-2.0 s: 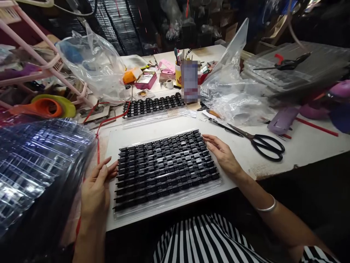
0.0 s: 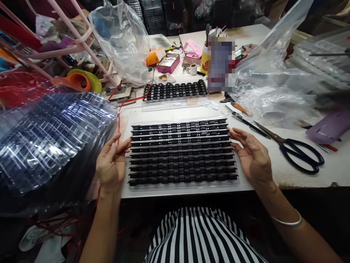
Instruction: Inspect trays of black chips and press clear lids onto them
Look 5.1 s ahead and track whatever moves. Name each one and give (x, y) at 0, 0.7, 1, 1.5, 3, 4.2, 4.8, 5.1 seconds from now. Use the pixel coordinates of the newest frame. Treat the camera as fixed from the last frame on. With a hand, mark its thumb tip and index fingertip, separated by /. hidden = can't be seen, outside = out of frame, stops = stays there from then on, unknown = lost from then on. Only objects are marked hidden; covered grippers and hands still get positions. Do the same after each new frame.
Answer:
clear tray of black chips: (182, 153) (182, 157) (181, 158) (184, 156) (184, 170) (184, 170) (184, 155) (184, 153)
clear ribbed plastic lid: (55, 139) (55, 139) (55, 139) (55, 139) (30, 89) (180, 150) (182, 148) (182, 148)
left hand: (116, 143)/(120, 135) (131, 144)/(131, 136) (126, 165)/(127, 155) (124, 165)/(126, 156) (125, 169)/(124, 156) (115, 177)/(116, 155) (138, 150)/(137, 142) (142, 147)/(144, 140)
right hand: (248, 137)/(235, 129) (232, 139)/(226, 130) (242, 158)/(237, 149) (238, 155)/(234, 148) (203, 193)/(189, 181) (242, 170)/(232, 148) (233, 145)/(230, 136) (228, 138)/(226, 127)

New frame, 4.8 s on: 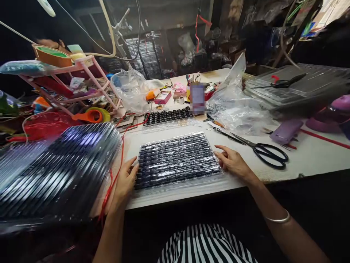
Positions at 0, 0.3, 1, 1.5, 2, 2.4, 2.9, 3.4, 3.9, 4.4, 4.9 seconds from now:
clear tray of black chips: (176, 162) (177, 161) (175, 161) (177, 162) (180, 161) (179, 163) (186, 194) (183, 180) (177, 166) stops
clear ribbed plastic lid: (176, 160) (177, 161) (175, 163) (177, 165) (181, 161) (178, 162) (185, 194) (182, 181) hidden hidden hidden
left hand: (140, 163)/(139, 157) (143, 161)/(144, 155) (141, 161)/(140, 153) (150, 160)/(145, 151) (178, 151)/(171, 140) (147, 160)/(146, 151) (131, 203)/(142, 184) (120, 182)/(129, 176) (142, 157)/(138, 162) (164, 156)/(162, 146) (165, 157)/(164, 146)
right hand: (214, 151)/(213, 145) (211, 146)/(209, 139) (205, 138)/(203, 133) (207, 142)/(202, 135) (182, 152)/(180, 140) (197, 154)/(195, 142) (232, 182)/(215, 168) (236, 166)/(226, 155) (205, 148)/(210, 141) (194, 145)/(193, 146) (185, 148)/(183, 148)

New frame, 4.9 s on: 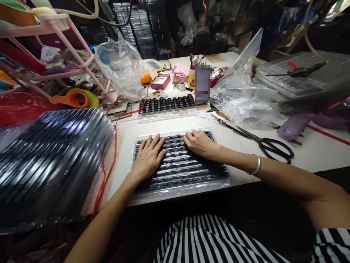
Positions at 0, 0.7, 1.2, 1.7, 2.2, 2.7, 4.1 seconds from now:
clear ribbed plastic cover: (178, 159) (178, 162) (179, 160) (180, 160) (196, 121) (186, 122) hidden
left hand: (165, 151)/(163, 138) (168, 154)/(163, 138) (135, 171)/(135, 155) (135, 174)/(137, 161) (130, 166)/(135, 164) (111, 146)/(136, 140) unknown
right hand: (188, 142)/(185, 141) (179, 153)/(176, 139) (215, 152)/(217, 139) (219, 144)/(218, 133) (237, 136)/(232, 129) (243, 134)/(240, 122) (183, 133)/(182, 134)

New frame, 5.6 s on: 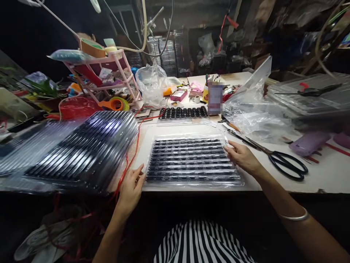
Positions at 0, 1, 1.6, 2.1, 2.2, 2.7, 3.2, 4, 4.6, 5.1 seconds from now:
clear tray of black chips: (191, 161) (189, 160) (189, 163) (199, 196) (199, 195) (191, 155) (191, 159) (189, 162) (191, 161) (194, 162)
clear ribbed plastic lid: hidden hidden hidden hidden hidden (190, 154) (190, 158) (188, 161) (190, 160) (192, 161)
clear ribbed plastic cover: (191, 159) (188, 159) (188, 162) (197, 195) (198, 194) hidden hidden hidden hidden hidden
left hand: (145, 173)/(144, 164) (174, 161)/(167, 146) (155, 166)/(157, 153) (144, 191)/(155, 179) (144, 188)/(154, 177) (154, 139)/(152, 147) (183, 151)/(181, 139) (160, 147)/(160, 139) (163, 153)/(163, 143) (163, 151)/(163, 144)
right hand: (223, 146)/(222, 143) (194, 175)/(192, 151) (217, 159)/(215, 148) (249, 198)/(242, 179) (248, 192)/(241, 177) (225, 141)/(228, 149) (200, 153)/(198, 143) (200, 152)/(202, 139) (205, 159)/(205, 148) (222, 168)/(220, 157)

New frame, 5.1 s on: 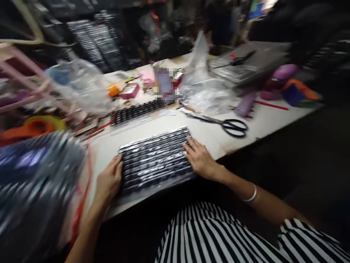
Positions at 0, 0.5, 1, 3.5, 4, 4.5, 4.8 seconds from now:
clear tray of black chips: (157, 162) (209, 163) (262, 186) hidden hidden hidden hidden
clear ribbed plastic lid: (157, 161) (209, 162) (263, 185) hidden hidden hidden hidden
clear tray of black chips: (33, 183) hidden hidden hidden outside (150, 180) (159, 172)
clear ribbed plastic lid: hidden hidden hidden hidden outside (147, 180) (157, 169)
right hand: (186, 156)/(183, 145) (262, 177)/(250, 170) (290, 169)/(289, 167) (75, 165)/(78, 165) (56, 184)/(65, 178) (184, 151)/(183, 152) (189, 151)/(189, 144)

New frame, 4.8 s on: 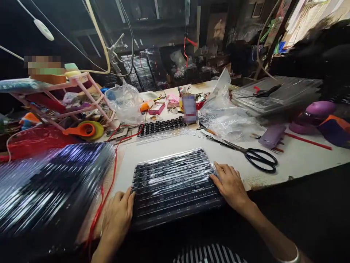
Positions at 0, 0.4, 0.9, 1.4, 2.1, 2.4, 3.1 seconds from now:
clear ribbed plastic lid: (175, 186) (164, 176) (115, 178) (64, 179) stops
left hand: (133, 193)/(134, 189) (114, 198)/(108, 187) unknown
right hand: (210, 174)/(209, 166) (216, 171)/(213, 158) (229, 177)/(222, 172) (201, 200)/(193, 189) (181, 182)/(178, 167) (216, 180)/(212, 172) (226, 189)/(220, 179)

